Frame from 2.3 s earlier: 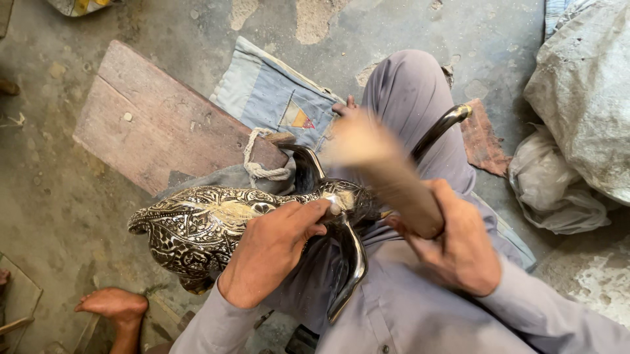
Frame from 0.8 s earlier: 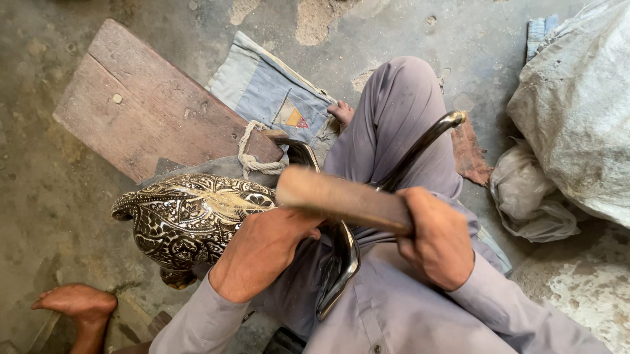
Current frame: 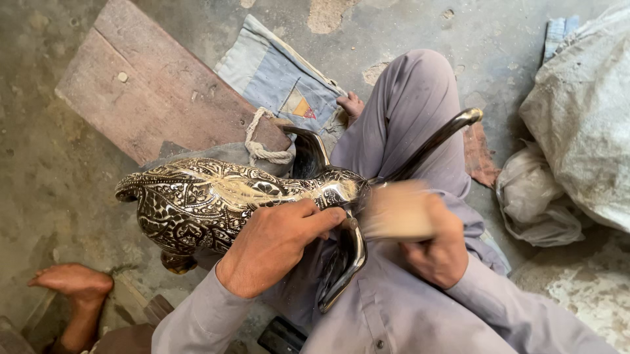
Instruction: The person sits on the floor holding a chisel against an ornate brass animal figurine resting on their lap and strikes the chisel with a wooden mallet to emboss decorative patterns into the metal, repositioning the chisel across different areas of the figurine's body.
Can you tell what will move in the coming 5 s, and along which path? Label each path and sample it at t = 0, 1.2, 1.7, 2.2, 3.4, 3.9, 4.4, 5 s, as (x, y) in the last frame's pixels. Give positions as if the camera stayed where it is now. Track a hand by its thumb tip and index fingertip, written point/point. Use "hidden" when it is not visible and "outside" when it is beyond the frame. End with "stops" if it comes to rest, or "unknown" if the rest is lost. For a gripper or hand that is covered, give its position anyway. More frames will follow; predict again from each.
wooden mallet: (404, 214) (394, 147) (415, 145) (411, 155) (478, 170) (399, 200) (417, 191) (449, 190)
small metal chisel: (346, 215) (343, 170) (343, 172) (349, 184) (361, 202) (363, 208) (364, 214) (374, 215)
left hand: (317, 226)/(336, 213) (337, 187)/(344, 159) (337, 191)/(341, 168) (336, 201)/(346, 177) (342, 212)/(355, 197) (338, 215)/(349, 204) (340, 223)/(352, 210) (345, 220)/(352, 212)
right hand: (402, 224)/(403, 202) (428, 184)/(432, 154) (434, 198)/(437, 169) (430, 203)/(431, 171) (417, 208)/(426, 187) (415, 213)/(423, 193) (409, 211)/(420, 194) (396, 209)/(408, 194)

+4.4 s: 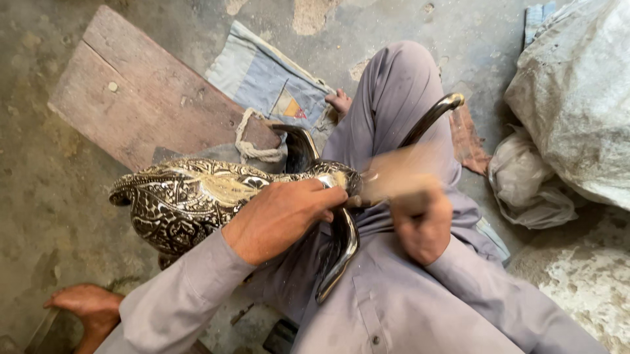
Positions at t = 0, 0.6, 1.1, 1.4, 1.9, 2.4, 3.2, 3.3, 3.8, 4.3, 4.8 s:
wooden mallet: (406, 179) (436, 175) (376, 198) (448, 184) (370, 207) (436, 141) (388, 162) (450, 142) (442, 145) (463, 136) (445, 142)
small metal chisel: (351, 202) (363, 202) (360, 205) (359, 207) (334, 187) (304, 163) (351, 176) (358, 171) (350, 175) (349, 169) (354, 174)
left hand: (329, 212)/(339, 199) (334, 209)/(341, 201) (334, 211)/(340, 206) (333, 212)/(342, 205) (331, 217)/(336, 212) (292, 182)/(307, 156) (336, 182)/(355, 162) (338, 183)/(356, 165) (331, 189)/(346, 168) (333, 185)/(347, 164) (335, 184)/(349, 168)
right hand: (399, 199)/(408, 182) (386, 198)/(396, 182) (380, 201)/(392, 183) (378, 202)/(393, 182) (381, 203)/(388, 186) (397, 190)/(413, 170) (397, 187)/(411, 163) (392, 190)/(408, 167) (388, 188)/(401, 169) (400, 183)/(416, 163) (387, 188)/(400, 172)

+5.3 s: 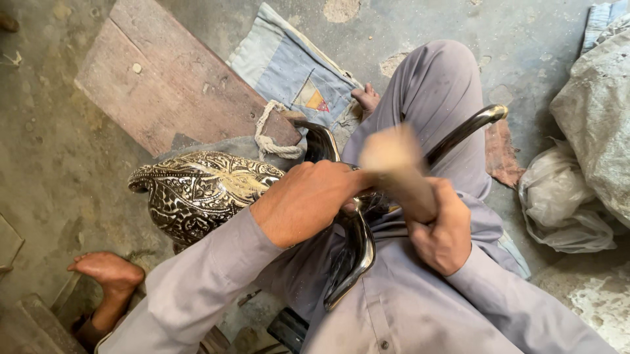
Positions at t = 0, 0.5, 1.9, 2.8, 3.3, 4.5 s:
wooden mallet: (404, 177) (503, 162) (440, 147) (357, 160) (368, 180) (463, 187)
small metal chisel: (373, 186) (365, 186) (270, 225) (283, 219) (302, 221) (320, 228)
left hand: (352, 200)/(370, 181) (349, 203)/(361, 184) (291, 227)/(269, 210) (301, 227)/(283, 211) (307, 226)/(293, 214) (309, 237)/(315, 221)
right hand: (408, 207)/(422, 183) (423, 199)/(441, 183) (442, 171)/(459, 147) (385, 192)/(370, 175) (422, 189)/(402, 175) (423, 223)/(418, 195)

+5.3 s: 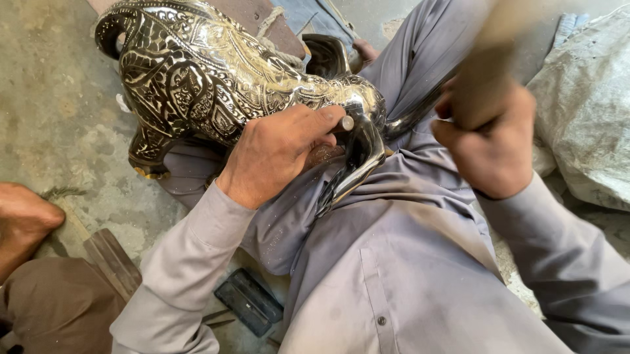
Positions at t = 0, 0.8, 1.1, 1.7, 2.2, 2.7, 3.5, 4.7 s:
wooden mallet: (492, 64) (520, 72) (424, 127) (429, 123) (429, 125) (465, 122) (423, 113) (374, 77)
small metal chisel: (344, 125) (351, 136) (340, 144) (342, 148) (344, 152) (348, 157) (326, 151) hidden
left hand: (323, 137)/(339, 109) (334, 149)/(345, 124) (333, 153)/(344, 131) (329, 153)/(344, 136) (326, 155)/(342, 140) (319, 155)/(344, 146) (302, 147)/(316, 135) (307, 113)/(336, 84)
right hand: (446, 116)/(454, 90) (437, 110)/(455, 84) (428, 108)/(449, 83) (437, 116)/(451, 88) (428, 106)/(447, 84) (443, 103)/(456, 83) (444, 110)/(444, 87) (407, 146)/(441, 88)

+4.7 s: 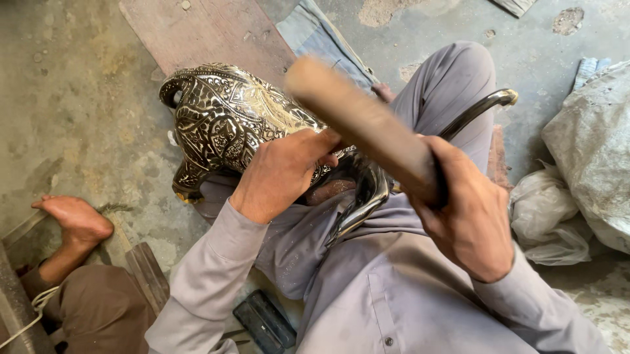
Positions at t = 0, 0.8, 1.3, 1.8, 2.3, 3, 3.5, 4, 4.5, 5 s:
wooden mallet: (372, 128) (421, 103) (361, 119) (335, 137) (322, 159) (306, 142) (291, 161) (300, 169) (299, 183) (306, 150)
small metal chisel: hidden (346, 144) (332, 147) hidden hidden hidden hidden hidden hidden hidden
left hand: (318, 154)/(342, 132) (319, 160)/(340, 136) (309, 163)/(327, 138) (311, 166)/(319, 143) (308, 170)/(309, 162) (309, 175)/(305, 167) (300, 178)/(296, 174) (304, 179)/(300, 172) (302, 184)/(299, 174) (310, 177)/(306, 169)
right hand: (402, 184)/(427, 138) (407, 177)/(430, 131) (407, 175)/(420, 130) (398, 169)/(399, 122) (407, 163)/(384, 127) (402, 159)/(381, 131) (386, 165)/(355, 130) (384, 154)/(356, 135) (388, 176)/(365, 145) (385, 175)/(364, 130)

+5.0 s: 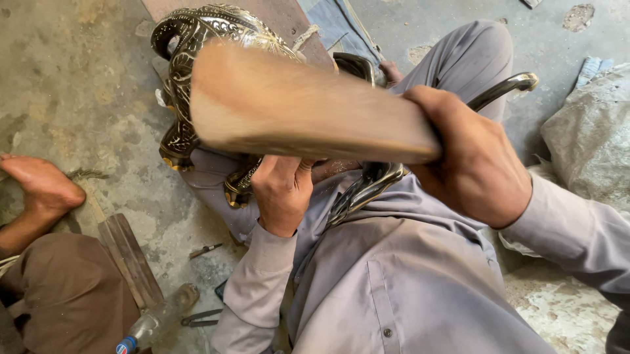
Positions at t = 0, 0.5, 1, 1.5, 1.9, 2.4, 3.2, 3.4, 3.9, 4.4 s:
wooden mallet: (320, 113) (328, 149) (327, 153) (325, 160) (334, 161) (314, 173) (517, 109) (524, 102) (561, 97) outside
small metal chisel: hidden hidden hidden hidden hidden hidden (212, 244) (214, 219) (182, 176) (159, 68)
left hand: (313, 151)/(310, 141) (306, 161)/(304, 147) (305, 168)/(306, 152) (306, 168)/(308, 151) (306, 172)/(311, 156) (312, 176)/(317, 159) (229, 236)/(223, 230) (225, 217)/(217, 206) (200, 169)/(190, 161) (181, 56)/(157, 52)
right hand: (405, 150)/(392, 93) (415, 148)/(397, 111) (416, 154)/(400, 109) (416, 149)/(395, 112) (417, 158)/(392, 120) (407, 158)/(381, 124) (492, 117)/(493, 120) (490, 117)/(487, 123) (509, 116)/(523, 110) outside

